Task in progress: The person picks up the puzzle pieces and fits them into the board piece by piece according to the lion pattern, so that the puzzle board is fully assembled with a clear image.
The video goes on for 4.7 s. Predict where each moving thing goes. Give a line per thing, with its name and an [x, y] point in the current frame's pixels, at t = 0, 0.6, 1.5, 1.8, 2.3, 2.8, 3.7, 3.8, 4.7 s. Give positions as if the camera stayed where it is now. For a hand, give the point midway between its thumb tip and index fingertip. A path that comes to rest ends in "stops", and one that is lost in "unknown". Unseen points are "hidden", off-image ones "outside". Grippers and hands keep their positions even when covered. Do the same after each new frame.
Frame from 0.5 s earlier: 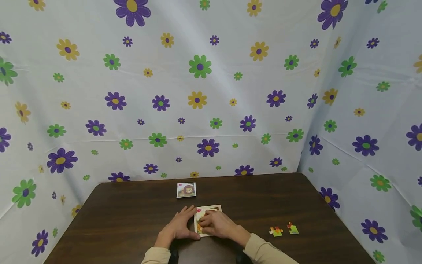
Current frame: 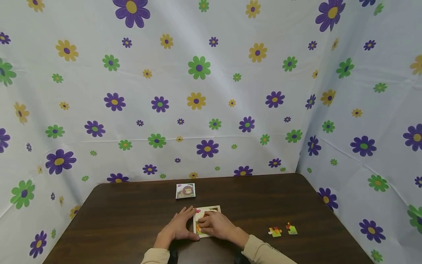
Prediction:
yellow and green puzzle piece: [275, 232] [275, 232] [275, 232] [275, 232] [275, 232] [273, 229] [257, 215] [254, 215] [225, 216]
right hand: [198, 232] [198, 231] [231, 208] [245, 209] [268, 224] [277, 233] [261, 219] [257, 216] [226, 216]

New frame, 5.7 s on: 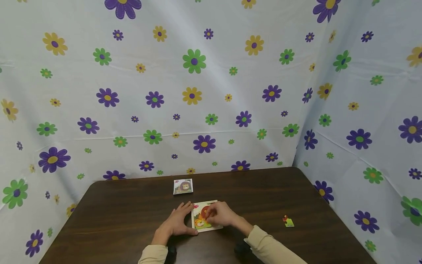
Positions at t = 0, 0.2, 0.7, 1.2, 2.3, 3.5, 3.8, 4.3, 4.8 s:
right hand: [206, 222] [206, 222] [206, 223] [206, 222] [206, 228] [247, 205] [261, 207] [277, 214] [287, 220]

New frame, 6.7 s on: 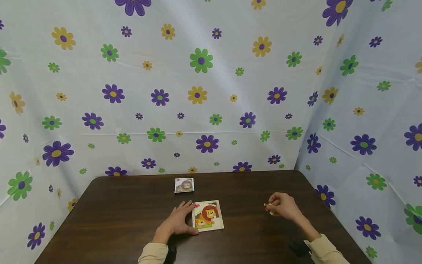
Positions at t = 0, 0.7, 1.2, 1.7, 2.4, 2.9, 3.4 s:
green and red corner puzzle piece: [270, 209] [234, 214] [221, 218] [217, 221] stops
right hand: [269, 208] [233, 213] [220, 218] [216, 221] [216, 221] [213, 224] [213, 224]

